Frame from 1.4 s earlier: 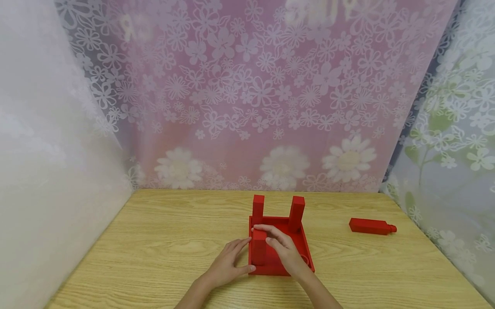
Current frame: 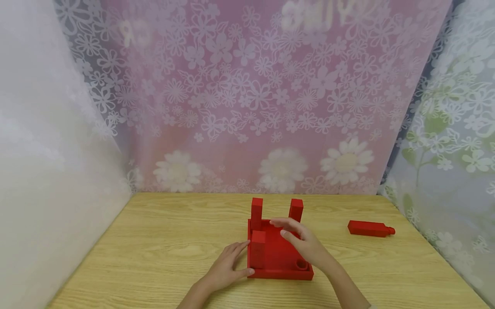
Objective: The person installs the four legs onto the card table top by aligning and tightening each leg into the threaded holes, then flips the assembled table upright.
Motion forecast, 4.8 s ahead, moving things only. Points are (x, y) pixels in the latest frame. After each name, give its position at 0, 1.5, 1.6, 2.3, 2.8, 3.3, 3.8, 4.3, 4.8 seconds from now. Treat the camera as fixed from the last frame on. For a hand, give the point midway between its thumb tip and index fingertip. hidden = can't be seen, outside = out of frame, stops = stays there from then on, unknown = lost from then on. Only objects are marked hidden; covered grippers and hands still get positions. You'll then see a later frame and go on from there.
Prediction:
red table leg: (370, 229) (370, 227) (370, 227) (359, 226) (349, 226) (335, 228) (325, 229) (317, 231) (307, 238)
right hand: (281, 226) (359, 225) (358, 225) (352, 224) (344, 225) (333, 226) (325, 222) (319, 220) (313, 226)

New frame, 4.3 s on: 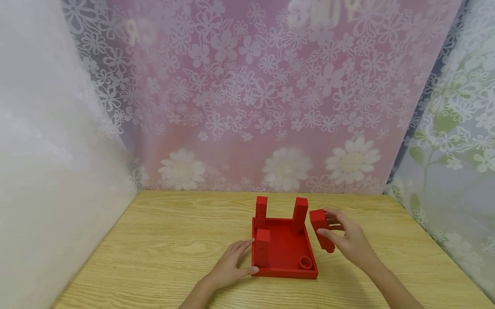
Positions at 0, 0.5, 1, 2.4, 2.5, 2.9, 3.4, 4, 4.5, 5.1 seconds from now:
red table leg: (323, 231) (312, 238) (310, 245) (309, 249) stops
right hand: (324, 220) (318, 225) (317, 232) (311, 236) (313, 234) stops

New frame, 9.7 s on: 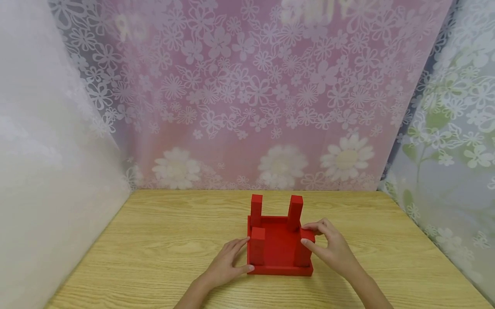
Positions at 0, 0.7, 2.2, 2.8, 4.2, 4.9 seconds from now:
red table leg: (258, 245) (258, 245) (257, 246) (257, 240) (256, 220) hidden
red table leg: (304, 247) (304, 248) (304, 248) (303, 241) (304, 220) hidden
right hand: (307, 234) (306, 234) (300, 257) (304, 252) (309, 245) unknown

